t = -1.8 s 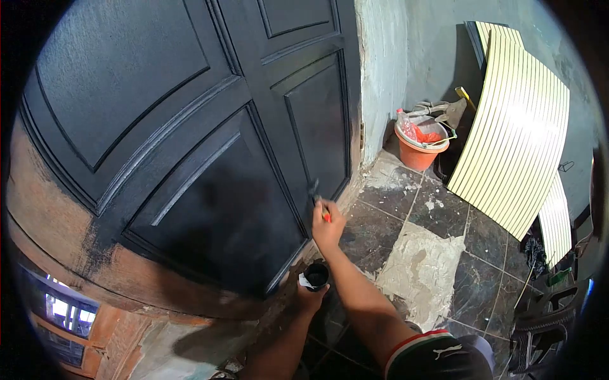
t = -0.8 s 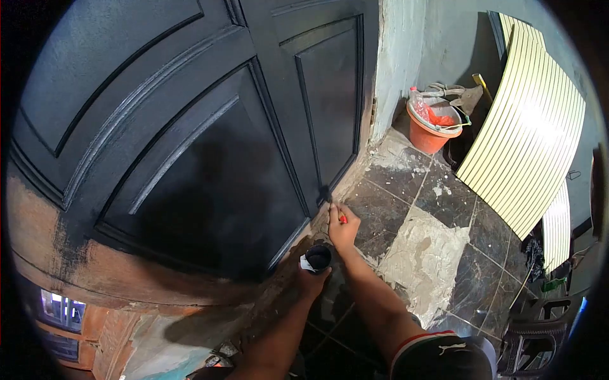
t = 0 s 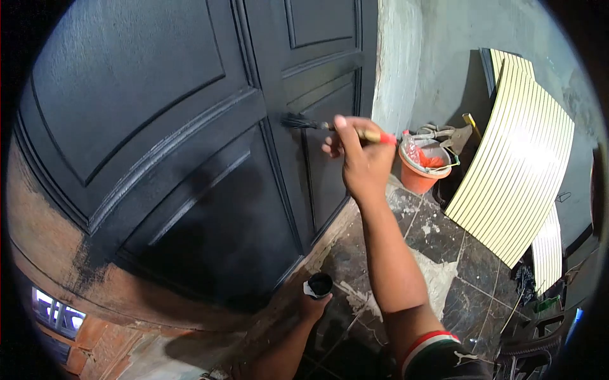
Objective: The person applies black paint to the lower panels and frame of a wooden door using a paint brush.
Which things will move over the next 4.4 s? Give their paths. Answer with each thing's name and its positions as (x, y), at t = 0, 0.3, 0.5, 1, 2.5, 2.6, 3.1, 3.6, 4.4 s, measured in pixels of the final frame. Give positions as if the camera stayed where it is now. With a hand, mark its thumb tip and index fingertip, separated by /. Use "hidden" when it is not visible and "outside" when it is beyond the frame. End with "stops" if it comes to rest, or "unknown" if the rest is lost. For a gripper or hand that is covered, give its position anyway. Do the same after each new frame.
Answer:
paint brush with red-tipped handle: (335, 128) (366, 88) (347, 106) (370, 164) (359, 193) (356, 202) (358, 197) (362, 190) (443, 141)
small can of black paint: (320, 285) (314, 285) (307, 288) (307, 295) (321, 290) (321, 289) (332, 283) (342, 265) (370, 198)
left hand: (332, 293)/(317, 282) (328, 293)/(313, 281) (321, 295)/(304, 287) (323, 302)/(301, 293) (334, 298)/(316, 287) (335, 297)/(316, 286) (344, 290)/(327, 280) (356, 271)/(339, 258) (385, 211)/(365, 195)
right hand: (342, 120)/(338, 127) (364, 83)/(364, 89) (350, 101)/(349, 106) (370, 161)/(366, 164) (358, 197)/(358, 193) (357, 204)/(358, 201) (359, 198)/(357, 193) (362, 196)/(362, 188) (455, 144)/(451, 143)

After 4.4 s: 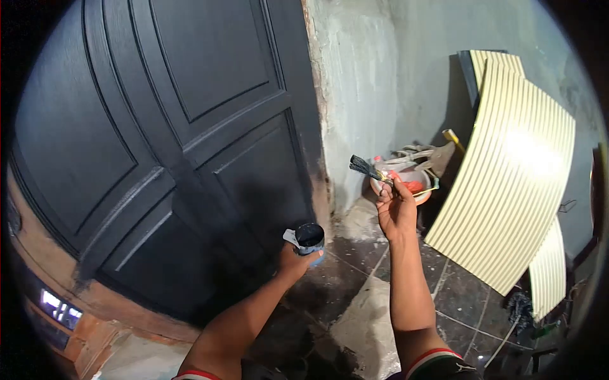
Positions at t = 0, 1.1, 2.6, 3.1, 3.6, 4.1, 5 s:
paint brush with red-tipped handle: (383, 177) (334, 216) (327, 182) (344, 181) (332, 190) (340, 216) (325, 126)
small can of black paint: (308, 238) (335, 229) (308, 218) (295, 234) (277, 255) stops
left hand: (322, 252)/(306, 234) (346, 239)/(329, 217) (321, 229)/(302, 215) (307, 247)/(297, 232) (292, 273)/(285, 254) stops
right hand: (398, 178)/(394, 178) (325, 220)/(335, 219) (333, 173)/(332, 178) (355, 180)/(349, 185) (332, 189)/(331, 192) (341, 212)/(340, 215) (329, 126)/(324, 129)

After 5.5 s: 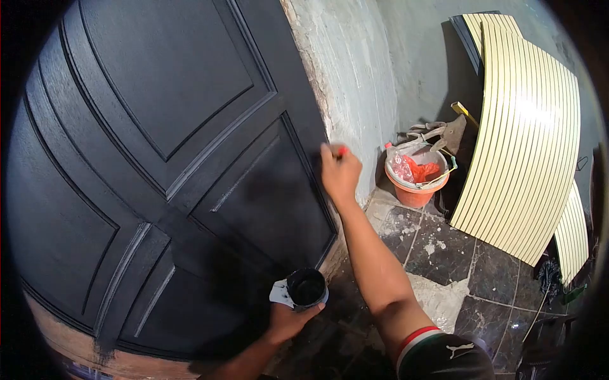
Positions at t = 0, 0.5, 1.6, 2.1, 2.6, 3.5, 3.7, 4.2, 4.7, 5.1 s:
paint brush with red-tipped handle: (330, 151) (343, 176) (350, 172) (356, 134) (348, 139) (354, 140) (356, 145) (349, 145) (353, 142) (354, 136)
small can of black paint: (305, 289) (308, 288) (309, 284) (311, 283) (316, 282) stops
left hand: (323, 304)/(308, 280) (328, 303)/(312, 281) (328, 298)/(316, 277) (330, 297)/(318, 277) (333, 297)/(323, 277) stops
right hand: (327, 145)/(328, 152) (342, 170)/(347, 176) (352, 166)/(347, 171) (362, 132)/(355, 135) (346, 140)/(344, 139) (354, 144)/(353, 141) (354, 144)/(353, 143) (349, 144)/(349, 145) (353, 137)/(352, 141) (359, 129)/(354, 135)

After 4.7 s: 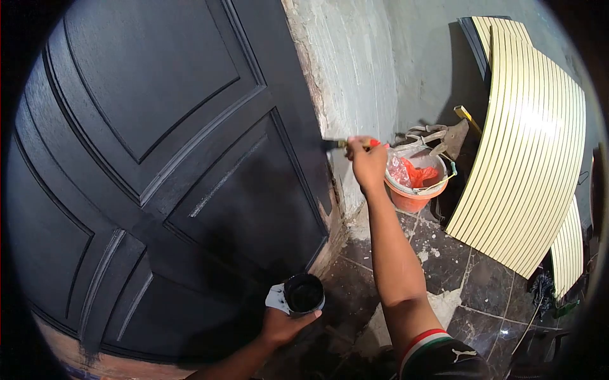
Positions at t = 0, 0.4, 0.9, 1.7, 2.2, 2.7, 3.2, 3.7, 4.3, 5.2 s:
paint brush with red-tipped handle: (349, 143) (350, 137) (350, 152) (347, 197) (347, 204) (344, 212) (349, 196) (349, 180) (340, 195) (341, 211)
right hand: (349, 138)/(347, 143) (356, 129)/(350, 136) (358, 142)/(348, 152) (345, 187)/(344, 200) (344, 197)/(345, 209) (343, 207)/(345, 215) (348, 191)/(348, 193) (348, 177)/(350, 177) (339, 197)/(339, 194) (338, 211)/(341, 208)

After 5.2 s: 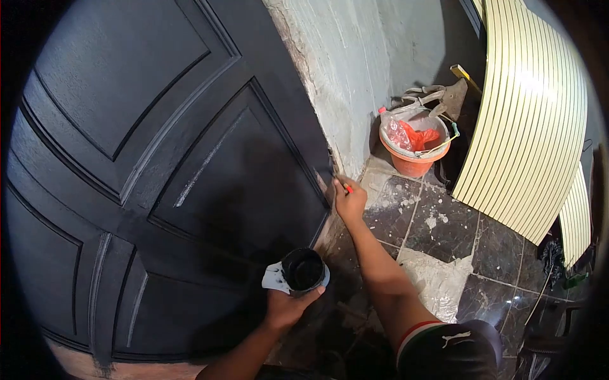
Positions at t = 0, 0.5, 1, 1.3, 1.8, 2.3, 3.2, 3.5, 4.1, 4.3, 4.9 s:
paint brush with red-tipped handle: (341, 180) (342, 185) (342, 173) (338, 164) (352, 191) (349, 205) (339, 169) (347, 205) (353, 211) (336, 170) (344, 159)
right hand: (337, 180)/(340, 177) (340, 185)/(343, 182) (342, 175)/(343, 172) (337, 168)/(338, 165) (352, 187)/(354, 191) (348, 202)/(350, 204) (343, 167)/(337, 169) (348, 201)/(347, 204) (353, 205)/(352, 208) (333, 166)/(330, 170) (340, 155)/(340, 160)

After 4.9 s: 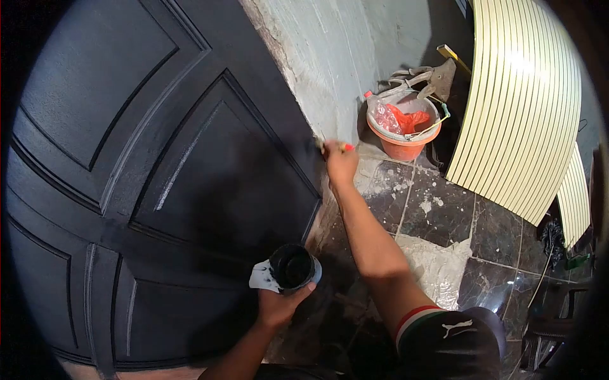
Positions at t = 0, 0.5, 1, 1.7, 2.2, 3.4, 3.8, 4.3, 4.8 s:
paint brush with red-tipped handle: (330, 146) (341, 174) (345, 186) (345, 189) (338, 200) (338, 198) (334, 157) (328, 149) (349, 186)
right hand: (326, 143)/(327, 148) (344, 171)/(346, 173) (345, 184)/(345, 187) (345, 186)/(347, 190) (340, 197)/(339, 198) (341, 196)/(339, 199) (338, 154)/(335, 155) (326, 147)/(326, 150) (351, 184)/(355, 189)

